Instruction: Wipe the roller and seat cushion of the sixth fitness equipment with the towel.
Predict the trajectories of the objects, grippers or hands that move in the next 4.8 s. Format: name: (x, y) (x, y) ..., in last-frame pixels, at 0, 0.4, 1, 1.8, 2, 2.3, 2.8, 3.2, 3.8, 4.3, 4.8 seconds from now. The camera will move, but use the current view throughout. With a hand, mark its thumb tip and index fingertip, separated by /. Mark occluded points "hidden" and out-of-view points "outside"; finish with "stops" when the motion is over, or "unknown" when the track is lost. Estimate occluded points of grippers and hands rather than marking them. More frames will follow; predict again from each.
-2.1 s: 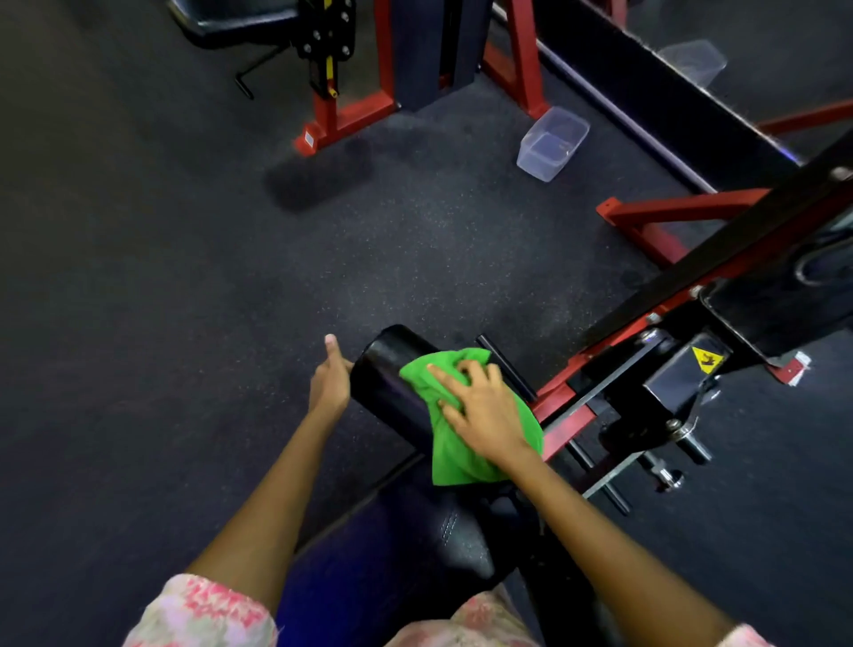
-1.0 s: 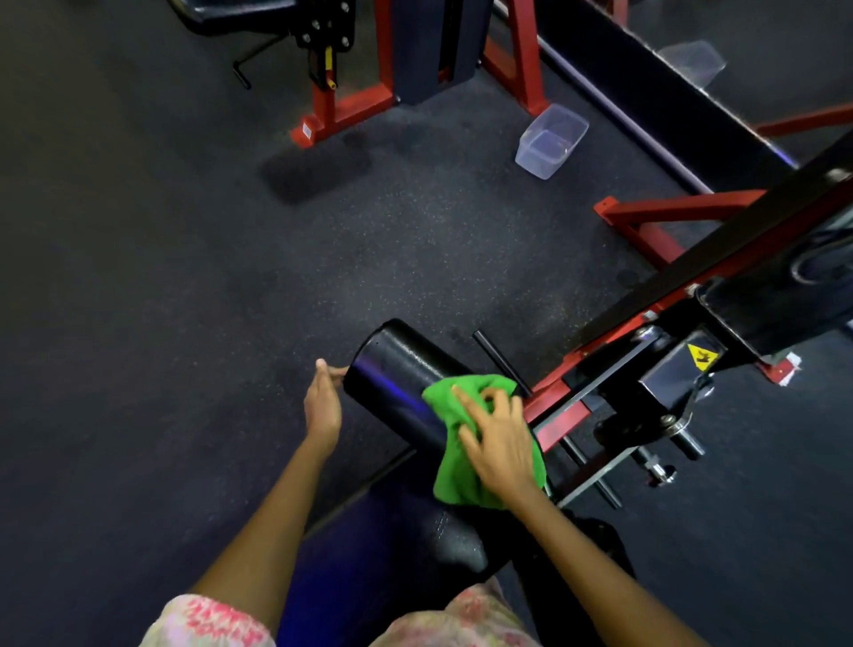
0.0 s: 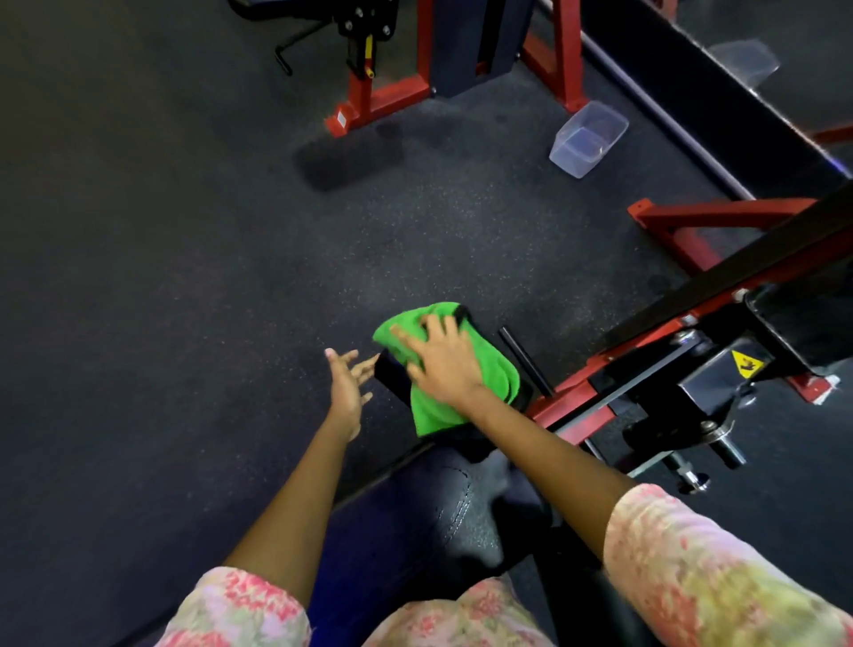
green towel with black trim: (445, 368) (441, 354) (499, 416) (446, 361) (470, 362) (513, 399) (516, 401) (476, 412) (502, 385) (498, 385) (505, 431)
left hand: (325, 353)/(361, 353) (322, 353)/(357, 354) (387, 297)/(399, 322) (345, 285)/(381, 301) (383, 277)/(401, 300) (425, 303)/(423, 303) (386, 335)/(403, 338) (362, 355)/(381, 367) (367, 342)/(383, 364) (449, 350)/(442, 329) (496, 376)/(486, 373)
right hand: (410, 377)/(392, 344) (421, 329)/(412, 306) (475, 415)/(463, 378) (417, 340)/(404, 307) (469, 332)/(465, 311) (505, 363)/(506, 339) (509, 357)/(508, 338) (431, 426)/(421, 388) (495, 347)/(497, 326) (494, 344)/(496, 324) (490, 404)/(496, 371)

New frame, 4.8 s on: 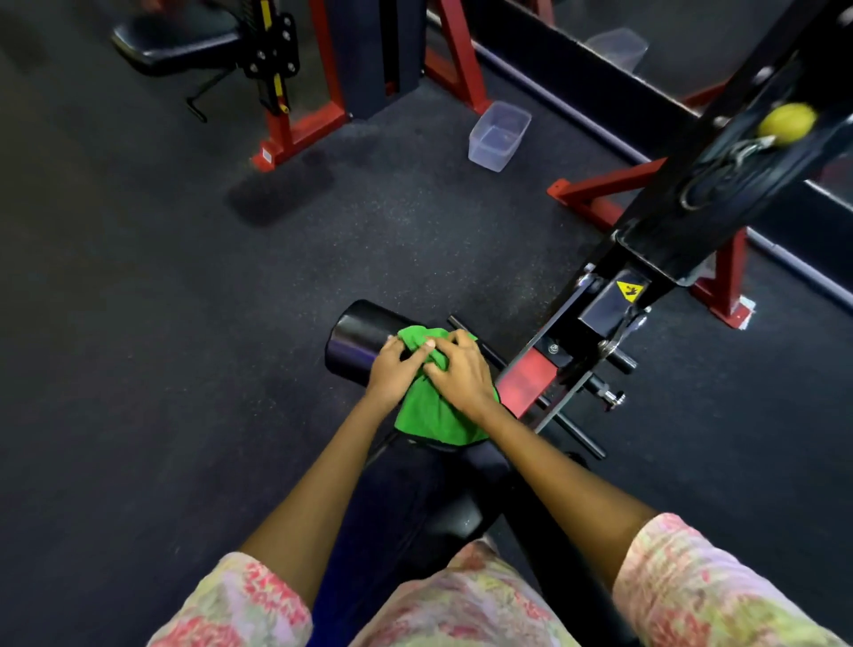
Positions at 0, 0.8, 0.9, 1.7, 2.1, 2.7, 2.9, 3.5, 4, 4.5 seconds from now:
green towel with black trim: (441, 388) (394, 482) (389, 512) outside outside outside outside outside outside outside
left hand: (423, 342)/(417, 343) (337, 453)/(358, 447) (341, 509)/(354, 493) outside outside outside outside outside outside outside
right hand: (422, 367)/(425, 339) (404, 466)/(420, 453) (397, 492)/(412, 479) outside outside outside outside outside outside outside

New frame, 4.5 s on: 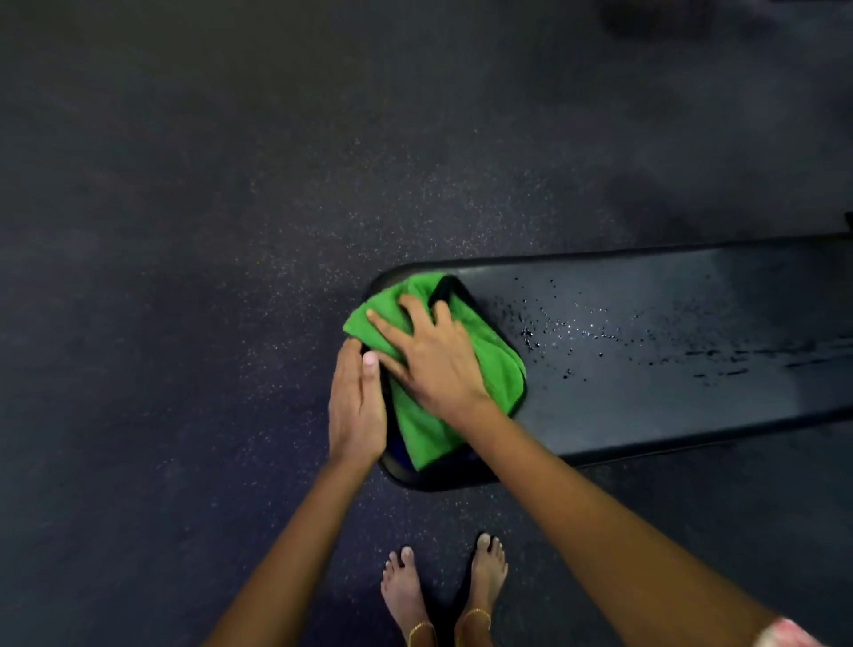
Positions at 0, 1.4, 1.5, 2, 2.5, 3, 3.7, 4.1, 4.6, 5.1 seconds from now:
green towel with black trim: (437, 365) (470, 381) (499, 432) (558, 473) (623, 446) (641, 392) (542, 321) (559, 303) (575, 353) (622, 424)
left hand: (364, 357)/(365, 327) (399, 360)/(353, 333) (393, 358)/(352, 334) (411, 353)/(375, 340) (496, 342)/(456, 311) (478, 341)/(457, 301) (490, 364)/(453, 307) (488, 363)/(457, 306) (487, 358)/(458, 304) (484, 353)/(457, 307)
right hand: (373, 345)/(374, 307) (423, 371)/(397, 323) (461, 442)/(424, 394) (521, 491)/(480, 458) (586, 421)/(566, 379) (601, 359)/(593, 316) (512, 317)/(490, 275) (519, 294)/(502, 257) (538, 341)/(507, 305) (596, 410)/(573, 364)

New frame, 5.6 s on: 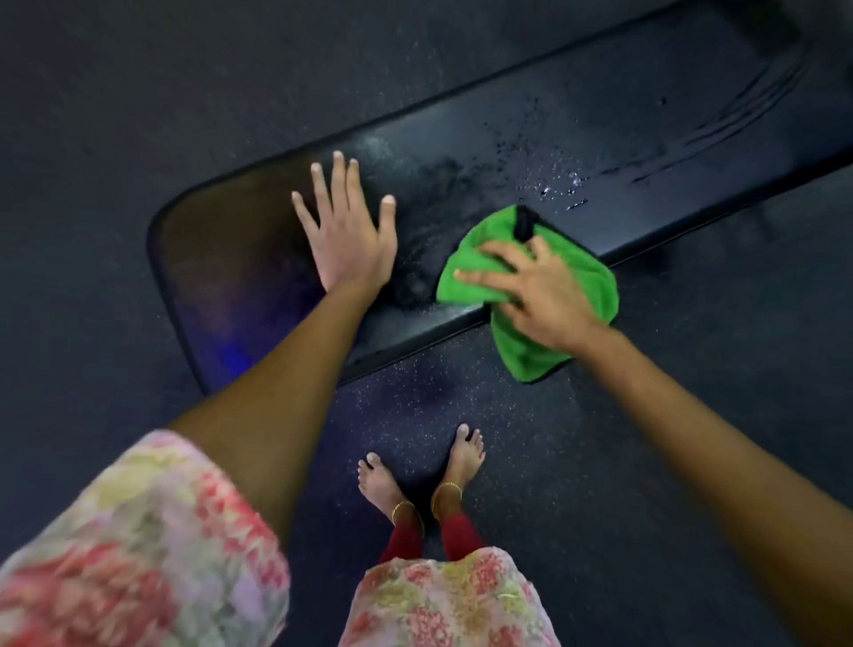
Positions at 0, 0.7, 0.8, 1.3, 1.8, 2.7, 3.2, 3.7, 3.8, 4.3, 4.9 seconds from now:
green towel with black trim: (530, 289) (507, 258) (536, 258) (520, 188) (506, 127) (465, 209) (510, 284) (575, 249) (542, 260) (598, 248) (655, 235)
left hand: (378, 194)/(342, 156) (372, 194)/(342, 157) (372, 193)/(342, 156) (374, 206)/(343, 158) (375, 217)/(342, 158) (374, 214)/(342, 154) (370, 193)/(344, 157) (407, 200)/(356, 162) (413, 204)/(375, 163) (482, 170)/(446, 140) (500, 171)/(468, 131)
right hand: (501, 297)/(458, 269) (477, 275)/(435, 242) (504, 272)/(462, 241) (472, 162)/(455, 120) (465, 99)/(466, 57) (445, 202)/(407, 167) (471, 291)/(451, 256) (539, 238)/(523, 200) (510, 248)/(495, 206) (569, 258)/(541, 236) (633, 227)/(598, 207)

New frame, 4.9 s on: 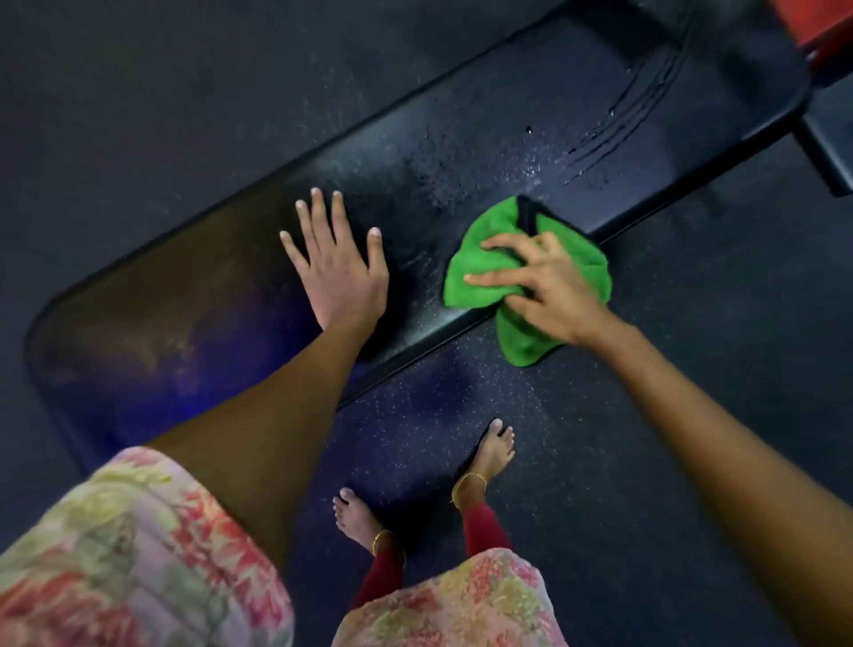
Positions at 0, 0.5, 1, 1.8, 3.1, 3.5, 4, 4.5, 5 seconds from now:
green towel with black trim: (529, 276) (535, 228) (501, 206) (437, 169) (535, 287) (517, 290) (607, 216) (584, 208) (572, 164)
left hand: (368, 230)/(330, 193) (365, 231)/(330, 194) (366, 229)/(330, 194) (373, 240)/(320, 196) (424, 165)/(390, 137) (462, 151)/(441, 118) (478, 153)/(438, 115) stops
right hand: (506, 271)/(471, 253) (492, 232)/(465, 199) (444, 188)/(423, 160) (393, 163)/(368, 139) (499, 303)/(473, 280) (474, 312)/(453, 295) (541, 244)/(531, 225) (526, 196)/(512, 172) (516, 144)/(506, 122)

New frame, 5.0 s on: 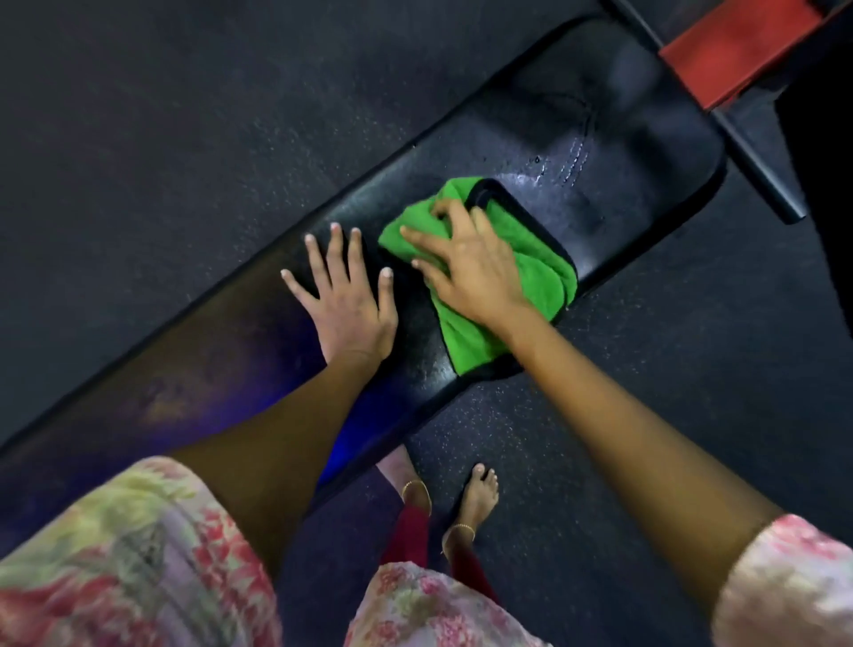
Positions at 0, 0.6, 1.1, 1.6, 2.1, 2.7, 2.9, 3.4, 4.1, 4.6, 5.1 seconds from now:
green towel with black trim: (484, 271) (484, 224) (455, 223) (495, 226) (549, 126) (605, 91) (647, 136) (596, 150) (634, 183) (613, 173) (667, 180)
left hand: (383, 267)/(348, 233) (394, 276)/(350, 235) (406, 259)/(327, 229) (387, 235)/(341, 230) (462, 181)/(405, 149) (460, 182)/(412, 151) stops
right hand: (424, 259)/(413, 233) (428, 204)/(411, 175) (405, 248)/(374, 233) (445, 226)/(418, 202) (504, 90)/(493, 62) (588, 33)/(591, 3) (661, 81)/(678, 58) (588, 96)/(593, 58) (634, 137)/(652, 101) (599, 130)/(607, 91) (644, 143)/(646, 102)

